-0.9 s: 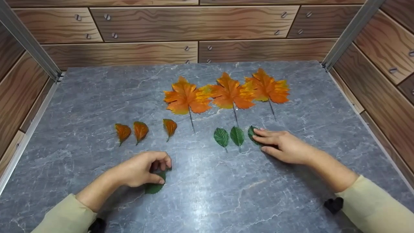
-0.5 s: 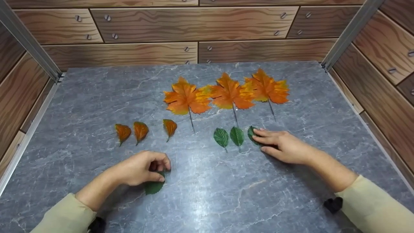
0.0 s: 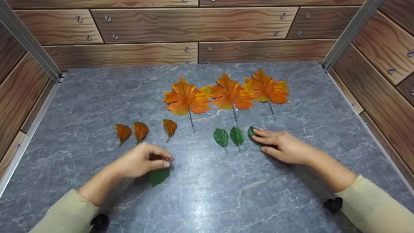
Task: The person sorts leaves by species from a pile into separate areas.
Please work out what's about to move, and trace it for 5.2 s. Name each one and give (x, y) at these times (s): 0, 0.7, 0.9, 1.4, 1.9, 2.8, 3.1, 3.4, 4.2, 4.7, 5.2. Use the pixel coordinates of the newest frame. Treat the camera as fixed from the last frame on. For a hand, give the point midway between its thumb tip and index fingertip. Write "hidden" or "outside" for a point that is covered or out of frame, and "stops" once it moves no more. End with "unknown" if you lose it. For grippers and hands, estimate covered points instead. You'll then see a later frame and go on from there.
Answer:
small green leaf: (159, 175) (175, 160) (180, 159) (194, 150) (201, 145) (200, 142) (200, 142) (202, 142) (202, 147) (201, 142) (202, 141)
left hand: (179, 165) (188, 154) (193, 149) (206, 135) (206, 136) (204, 142) (201, 140) (206, 140) (207, 147) (207, 146) (208, 142)

